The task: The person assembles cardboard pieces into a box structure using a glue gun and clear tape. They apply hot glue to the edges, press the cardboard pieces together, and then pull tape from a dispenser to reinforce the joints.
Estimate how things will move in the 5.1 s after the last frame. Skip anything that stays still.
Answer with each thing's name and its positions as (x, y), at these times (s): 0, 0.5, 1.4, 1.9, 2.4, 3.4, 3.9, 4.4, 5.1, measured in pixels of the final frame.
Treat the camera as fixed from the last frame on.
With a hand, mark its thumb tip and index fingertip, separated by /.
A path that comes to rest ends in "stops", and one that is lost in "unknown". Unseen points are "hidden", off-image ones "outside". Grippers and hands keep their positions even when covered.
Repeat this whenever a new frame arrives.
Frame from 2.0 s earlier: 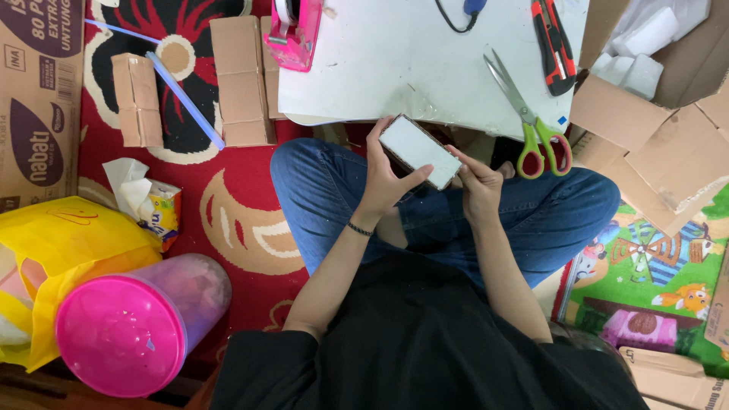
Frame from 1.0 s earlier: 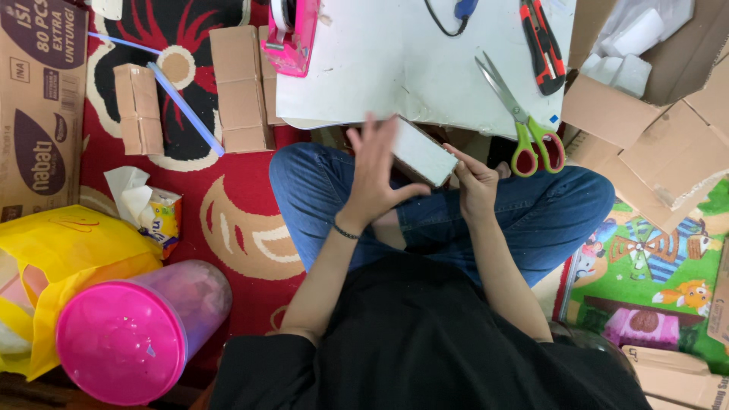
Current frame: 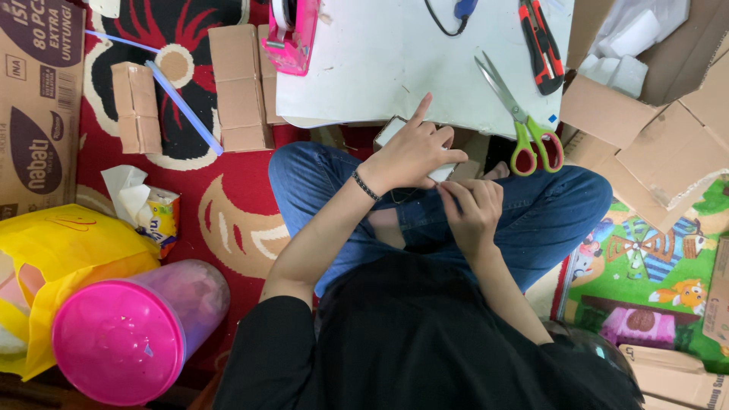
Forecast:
cardboard box with white foam inside: (424, 157) (424, 157) (420, 167) (409, 189) (371, 188) (406, 169) (409, 175) (418, 157) (413, 144)
pink tape dispenser: (293, 30) (293, 30) (293, 30) (293, 30) (293, 30) (293, 30) (293, 30) (293, 30) (352, 37)
left hand: (428, 183)/(460, 157) (430, 180)/(458, 158) (406, 203)/(433, 127) (395, 217)/(404, 167) (332, 217)/(324, 187) (361, 193)/(352, 167) (380, 203)/(377, 179) (385, 178)/(381, 153) (393, 162)/(379, 145)
right hand: (440, 182)/(445, 180) (444, 183)/(448, 182) (450, 183)/(454, 160) (404, 179)/(405, 169) (358, 87)/(359, 88) (612, 106)/(563, 97) (672, 118)/(648, 162) (377, 49)/(379, 60) (370, 49)/(375, 63)

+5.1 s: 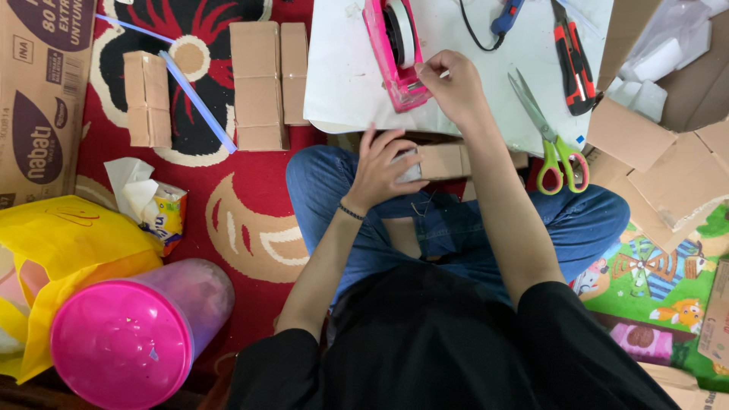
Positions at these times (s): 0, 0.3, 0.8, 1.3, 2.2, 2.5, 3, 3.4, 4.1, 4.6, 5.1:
pink tape dispenser: (398, 50) (399, 54) (397, 57) (466, 65) (419, 58) (425, 71) stops
left hand: (431, 179)/(418, 160) (433, 167)/(421, 148) (435, 157)/(422, 140) (436, 159)/(430, 136) (438, 164)/(430, 142) (415, 171)/(408, 150) (412, 171)/(406, 146) (420, 163)/(415, 138) (412, 168)/(406, 139) (413, 166)/(407, 141) (416, 168)/(412, 143)
right hand: (419, 64)/(422, 79) (422, 73)/(424, 90) (430, 97)/(436, 111) (455, 141)/(451, 147) (448, 138)/(444, 146) (436, 151)/(430, 159) (435, 152)/(428, 161) (426, 158)/(421, 163) (418, 158)/(419, 155) (415, 159)/(418, 154) (416, 166)/(419, 158)

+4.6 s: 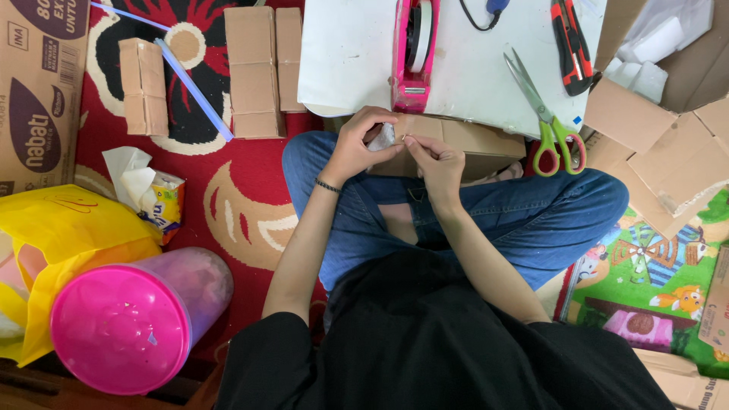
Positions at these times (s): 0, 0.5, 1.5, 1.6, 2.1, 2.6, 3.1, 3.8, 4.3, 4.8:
cardboard box with white foam inside: (449, 145) (452, 142) (456, 151) (454, 150) (461, 150) (464, 174) (462, 168) stops
pink tape dispenser: (415, 48) (415, 48) (413, 42) (410, 41) (408, 30) stops
left hand: (404, 146)/(398, 120) (407, 147)/(403, 121) (396, 150)/(393, 129) (397, 148)/(394, 128) (390, 153)/(384, 131) (384, 168)/(382, 144) stops
right hand: (407, 139)/(410, 134) (409, 147)/(411, 138) (409, 93)/(420, 79) (407, 89)/(418, 78) (400, 71)/(408, 54) (401, 61)/(416, 50) (400, 61)/(416, 48) (427, 69)/(429, 46) (401, 176)/(404, 184) (385, 177)/(380, 179)

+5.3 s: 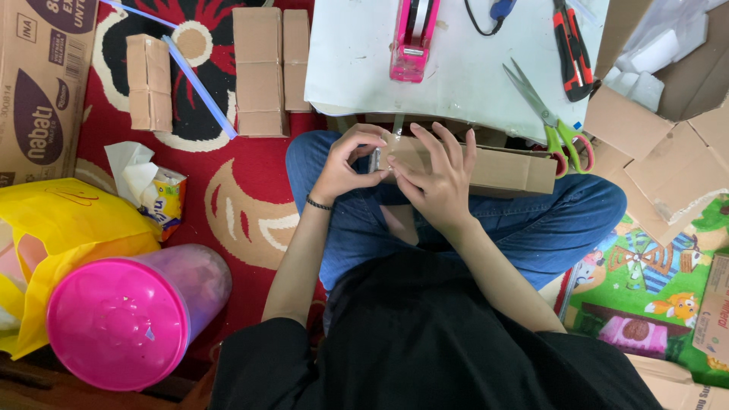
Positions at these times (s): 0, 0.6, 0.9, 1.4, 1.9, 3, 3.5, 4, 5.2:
cardboard box with white foam inside: (467, 166) (465, 168) (467, 169) (465, 172) (470, 174) (502, 198) (512, 229) (505, 211) (498, 200)
pink tape dispenser: (415, 31) (415, 31) (415, 31) (415, 31) (415, 31) (428, 25) (432, 24) (428, 38) (428, 38)
left hand: (390, 171)/(386, 144) (390, 172)/(385, 145) (394, 174)/(388, 145) (393, 172)/(388, 145) (355, 97)/(350, 71) (417, 58)/(418, 47) (424, 51)/(421, 43) (369, 181)/(369, 174) (415, 201)/(401, 180)
right hand: (393, 164)/(391, 166) (397, 153)/(397, 157) (400, 159)/(398, 147) (398, 185)/(401, 131) (406, 178)/(403, 144) (433, 213)/(435, 175) (445, 251)/(441, 229) (436, 242)/(429, 234) (436, 237)/(419, 224)

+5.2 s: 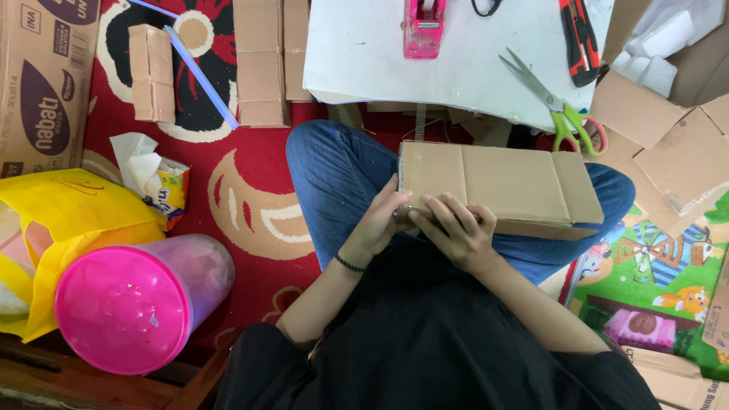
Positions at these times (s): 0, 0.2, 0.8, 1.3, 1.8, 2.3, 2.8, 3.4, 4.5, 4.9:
cardboard box with white foam inside: (497, 189) (496, 191) (492, 186) (492, 188) (486, 182) (483, 183) (483, 191) (478, 181) (468, 183) (471, 184)
left hand: (412, 189)/(399, 169) (412, 190)/(399, 171) (411, 188)/(398, 164) (408, 192)/(398, 162) (407, 191)/(393, 161) (403, 197)/(390, 160) (403, 198)/(394, 162) (401, 198)/(387, 154) (415, 120)/(414, 116) (417, 119)/(415, 120)
right hand: (433, 226)/(416, 213) (428, 226)/(417, 212) (415, 225)/(412, 213) (415, 211)/(416, 211) (414, 209)/(414, 206) (417, 194)/(415, 190) (420, 176)/(419, 169) (411, 158)/(410, 153) (401, 152)/(413, 129) (405, 153)/(418, 129)

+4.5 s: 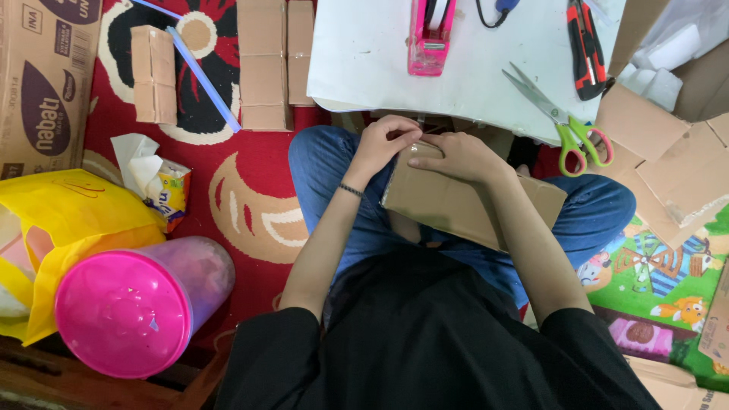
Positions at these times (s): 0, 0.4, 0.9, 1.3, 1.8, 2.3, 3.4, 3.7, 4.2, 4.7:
cardboard box with white foam inside: (473, 196) (476, 198) (482, 194) (480, 195) (481, 188) (481, 185) (492, 203) (498, 178) (481, 176) (484, 174)
left hand: (420, 132)/(420, 127) (423, 131)/(421, 131) (424, 131)/(423, 131) (423, 129)/(421, 130) (424, 132)/(421, 131) (425, 76)/(405, 22) (433, 54)/(422, 30) (391, 90)/(377, 73) (382, 135)/(383, 146) (406, 154)/(410, 153)
right hand: (406, 165)/(418, 140) (411, 165)/(423, 140) (415, 171)/(432, 134) (411, 170)/(425, 140) (414, 168)/(430, 135) (413, 169)/(428, 133) (414, 203)/(435, 174) (420, 190)/(436, 170) (405, 193)/(431, 176) (413, 184)/(428, 165)

